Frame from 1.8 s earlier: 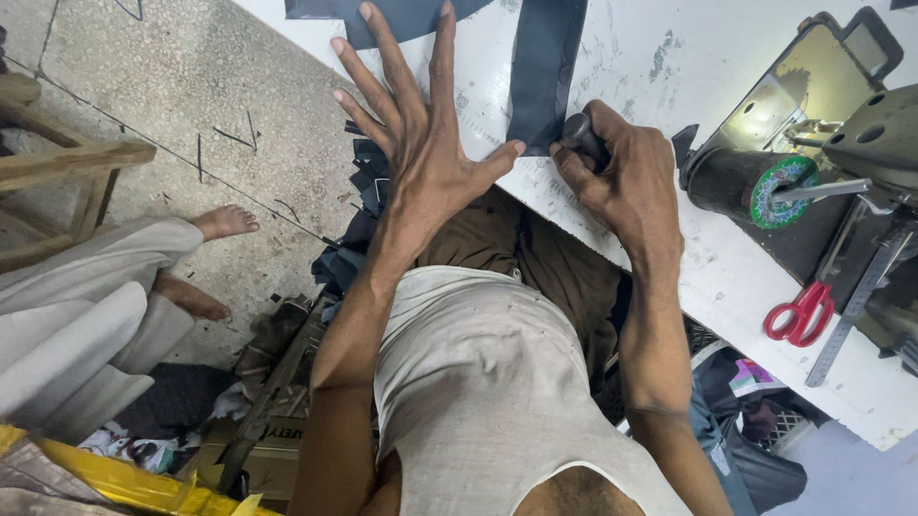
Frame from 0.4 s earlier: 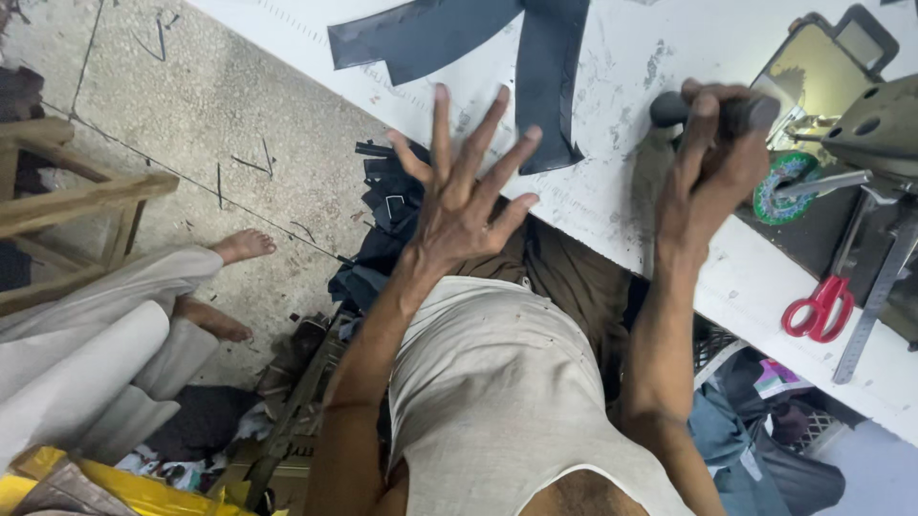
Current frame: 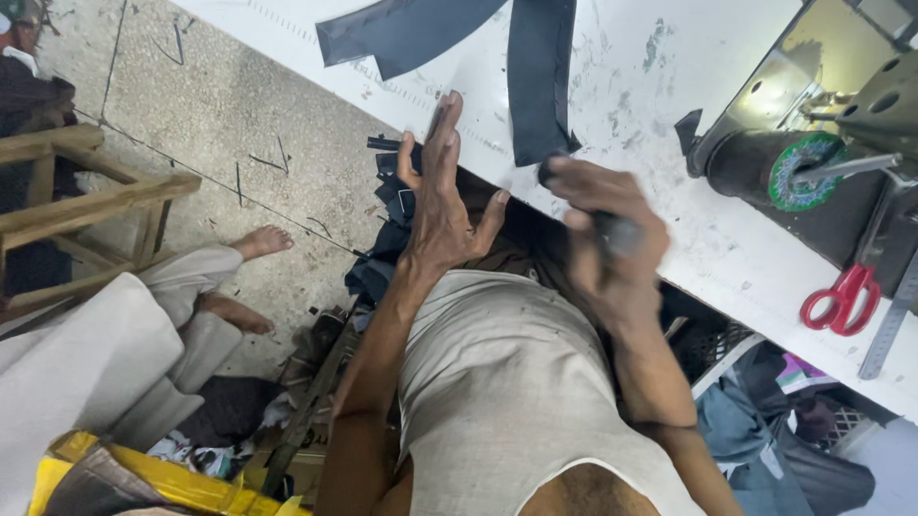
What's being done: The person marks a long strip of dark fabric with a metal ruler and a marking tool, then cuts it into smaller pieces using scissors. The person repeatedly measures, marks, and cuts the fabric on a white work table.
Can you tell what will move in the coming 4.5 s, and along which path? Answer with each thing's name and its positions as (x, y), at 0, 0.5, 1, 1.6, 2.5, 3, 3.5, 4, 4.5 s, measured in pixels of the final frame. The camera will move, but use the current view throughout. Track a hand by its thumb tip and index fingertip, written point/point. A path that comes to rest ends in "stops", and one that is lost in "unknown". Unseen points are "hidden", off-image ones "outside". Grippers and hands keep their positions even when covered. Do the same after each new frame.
long curved dark fabric strip: (541, 43) (535, 32) (563, 53) (555, 63) (568, 38) (565, 60) (564, 66) (573, 69) (560, 55)
dark metal pestle-shaped hammer: (588, 205) (709, 50) (687, 68) stops
left hand: (506, 193)/(451, 133) (522, 214)/(526, 194) (500, 223)/(507, 217) (492, 238)/(489, 231) (519, 207)/(515, 191) (524, 206)/(521, 196) (527, 210)/(523, 201) (549, 203)/(543, 163) (606, 177)/(602, 163)
right hand: (554, 189)/(562, 183) (686, 54)/(715, 34) (540, 208)/(556, 193) (496, 236)/(510, 225) (541, 211)/(552, 191) (538, 210)/(549, 198) (536, 215)/(546, 204) (565, 202)/(568, 201) (646, 192)/(694, 160)

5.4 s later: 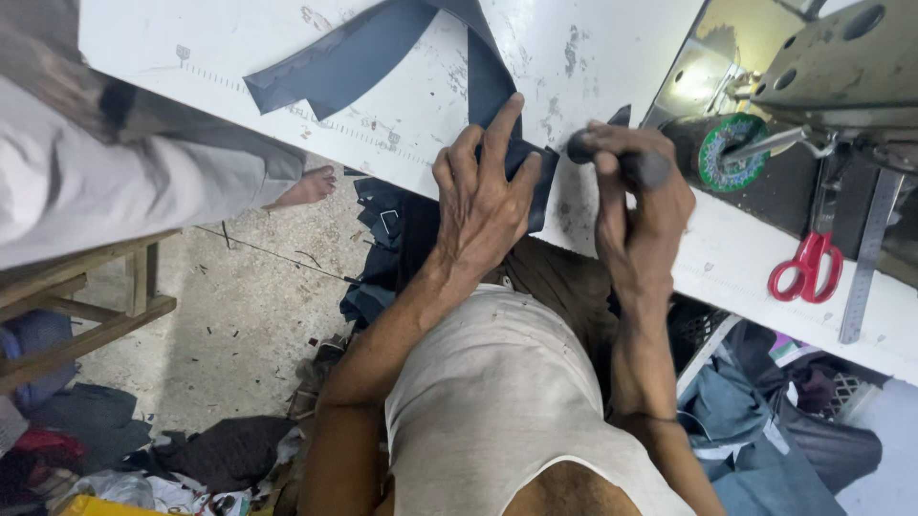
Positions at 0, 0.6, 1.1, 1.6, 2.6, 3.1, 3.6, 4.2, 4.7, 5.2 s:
long curved dark fabric strip: (488, 64) (499, 91) (420, 66) (421, 90) (403, 114) (399, 116) (399, 114) (420, 117) (445, 119) (417, 110)
dark metal pestle-shaped hammer: (617, 158) (626, 64) stops
red-handled scissors: (815, 247) (815, 247) (808, 245) (761, 294) (562, 270) (578, 267) (578, 267) (595, 276) (742, 307) (786, 226)
left hand: (523, 171)/(531, 159) (529, 102)/(510, 88) (497, 178)/(506, 156) (485, 235)/(475, 233) (442, 238)/(444, 229) (441, 238)/(446, 226) (449, 239)/(454, 224) (470, 246)/(478, 228) (596, 311)/(595, 310) (423, 85)/(376, 9)
right hand: (596, 144)/(597, 138) (601, 141)/(651, 91) (787, 285)/(813, 263) (745, 325)/(750, 322) (560, 311)/(592, 274) (594, 299)/(611, 271) (592, 298)/(608, 264) (611, 297)/(628, 280) (710, 326)/(739, 331) (593, 252)/(657, 195)

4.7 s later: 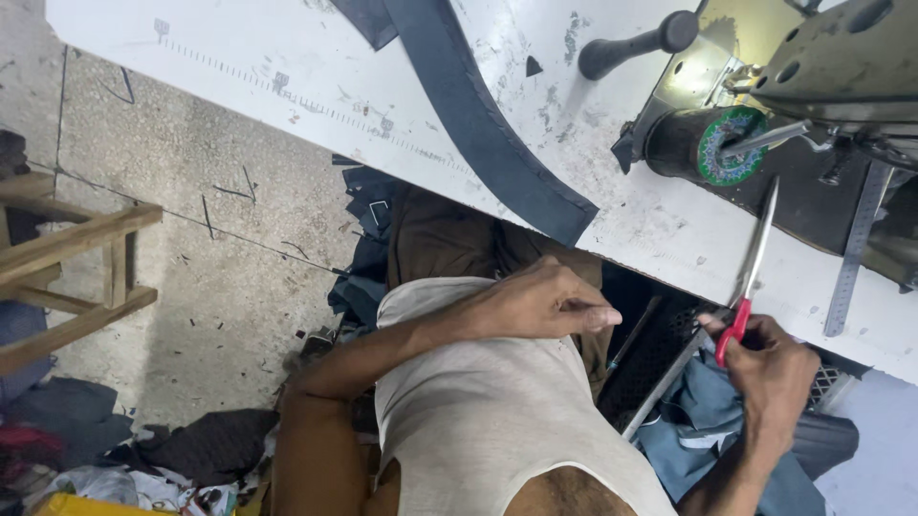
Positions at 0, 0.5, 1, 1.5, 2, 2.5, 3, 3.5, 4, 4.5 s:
long curved dark fabric strip: (459, 100) (431, 89) (409, 69) (404, 71) outside (469, 235) (455, 99) (503, 130) (532, 240) (529, 253)
dark metal pestle-shaped hammer: (637, 46) (637, 46) (584, 101) (549, 140) outside (662, 15) stops
red-handled scissors: (743, 305) (793, 224) stops
left hand: (602, 300)/(600, 300) (440, 62)/outside (417, 50)/outside (417, 49)/outside (419, 28)/outside (458, 161)/(469, 153) (404, 31)/outside (493, 192)/(509, 97) (523, 238)/(530, 231) (518, 261)/(528, 220)
right hand: (712, 323)/(739, 328) (606, 235)/(674, 179) (535, 89)/(532, 78) (505, 131)/(509, 127) (638, 8)/outside (503, 292)/(487, 235) (580, 219)/(593, 151) (570, 212)/(575, 181) (563, 251)/(586, 238) (523, 228)/(535, 191)

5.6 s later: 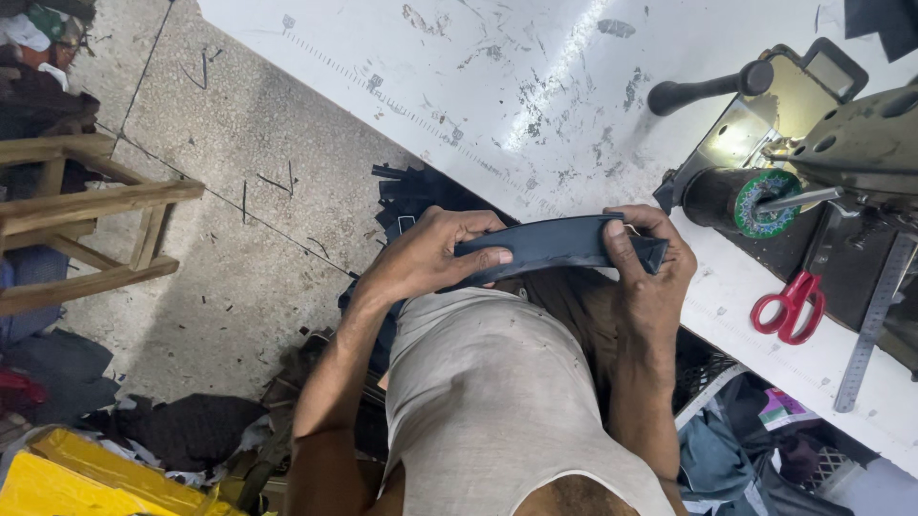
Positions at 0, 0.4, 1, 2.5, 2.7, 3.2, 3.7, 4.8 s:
long curved dark fabric strip: (552, 242) (559, 246) (569, 253) (540, 279) (555, 261) (529, 255) (554, 242) (561, 260)
red-handled scissors: (800, 285) (800, 285) (800, 285) (800, 285) (800, 285) (800, 285) (777, 298) (644, 338)
left hand: (507, 260)/(508, 246) (506, 248)/(508, 235) (526, 249)/(524, 233) (497, 258)/(499, 237) (505, 227)/(507, 202) (514, 198)/(506, 148) (570, 223)/(565, 155) (579, 259)/(608, 173)
right hand: (609, 223)/(610, 216) (628, 239)/(626, 232) (637, 259)/(654, 243) (612, 311)/(617, 302) (615, 301)/(620, 296) (581, 303)/(586, 300) (755, 330)/(784, 334) (621, 360)/(664, 358)

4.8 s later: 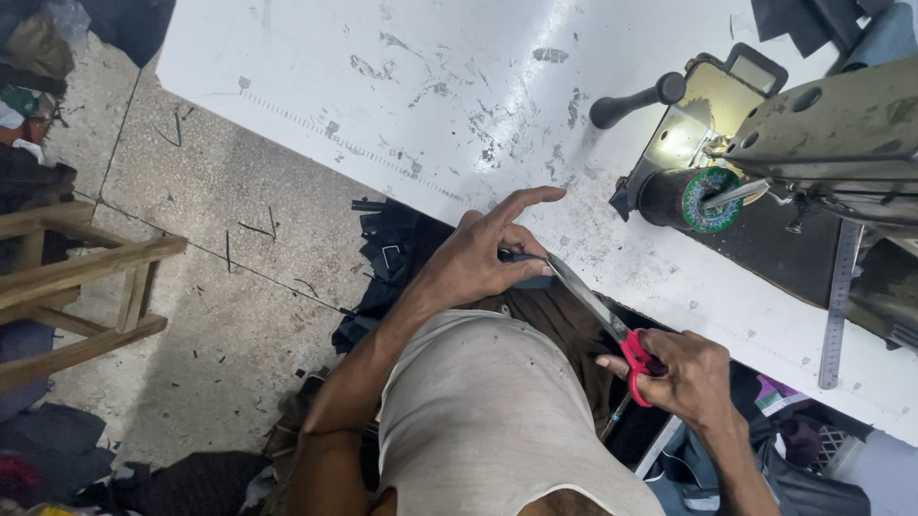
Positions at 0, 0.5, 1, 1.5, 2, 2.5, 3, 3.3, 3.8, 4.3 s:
long curved dark fabric strip: (528, 275) (536, 269) (549, 271) (549, 282) (558, 278) (548, 226) (477, 134) (478, 130) (485, 114) (594, 357)
red-handled scissors: (625, 338) (617, 349) (614, 350) (602, 374) (607, 339) (674, 375) (817, 311) (820, 304) stops
black thread cone with green top: (690, 199) (690, 199) (690, 199) (690, 199) (690, 199) (690, 199) (690, 199) (693, 194) (821, 267) (821, 267)
left hand: (543, 272)/(556, 188) (563, 282)/(590, 188) (571, 296)/(613, 188) (582, 304)/(620, 216) (585, 300)/(594, 282) (557, 192)/(559, 186) (477, 201)/(398, 151) (465, 140)/(434, 110) (459, 114)/(450, 94) (493, 427)/(488, 407)
right hand: (605, 364)/(647, 356) (617, 370)/(635, 371) (594, 366)/(634, 373) (601, 387)/(629, 395) (588, 352)/(631, 365) (652, 373)/(666, 397) (769, 322)/(841, 304) (652, 216)/(747, 202) (746, 271)/(874, 329) (561, 342)/(561, 257)

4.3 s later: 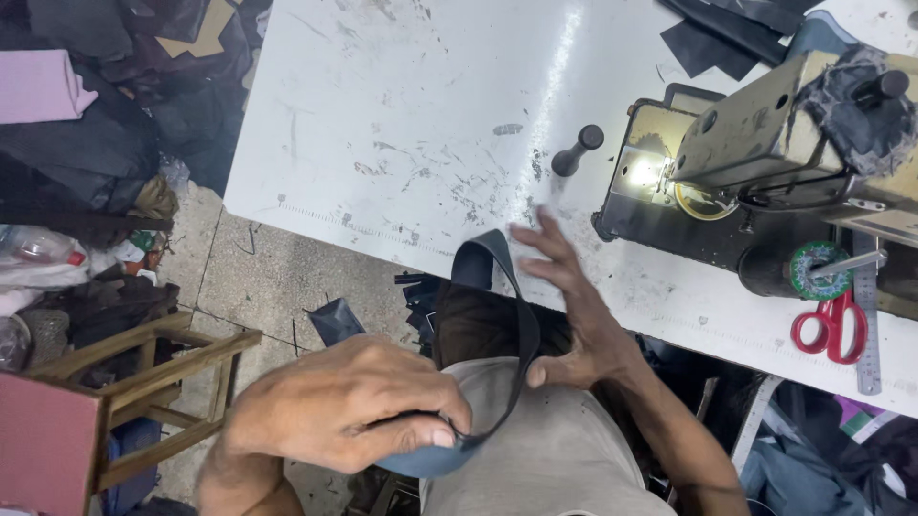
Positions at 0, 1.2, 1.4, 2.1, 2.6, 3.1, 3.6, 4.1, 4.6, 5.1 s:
long curved dark fabric strip: (519, 358) (450, 235) (436, 230) (436, 230) (424, 253) (418, 226) (404, 227) (416, 231) (427, 236) (431, 237)
black thread cone with green top: (796, 271) (754, 268) (728, 289) (732, 280) (703, 269) stops
silver pen-like marking stick: (848, 264) (848, 264) (848, 264) (830, 332) (772, 317) (323, 110) (290, 75) (314, 99) (354, 156) (411, 215)
left hand: (440, 421)/(445, 414) (444, 221)/(413, 161) (545, 265)/(537, 212) (729, 320)/(728, 244) (431, 244)/(398, 211) (357, 172)/(327, 149) stops
right hand: (525, 364)/(513, 291) (718, 285)/(831, 265) (701, 311)/(812, 277) (881, 378)/(879, 370) (808, 335)/(801, 321) (356, 96)/(359, 96) (308, 56)/(311, 54) (329, 79)/(337, 83) (374, 141)/(387, 145) (431, 212)/(437, 207)

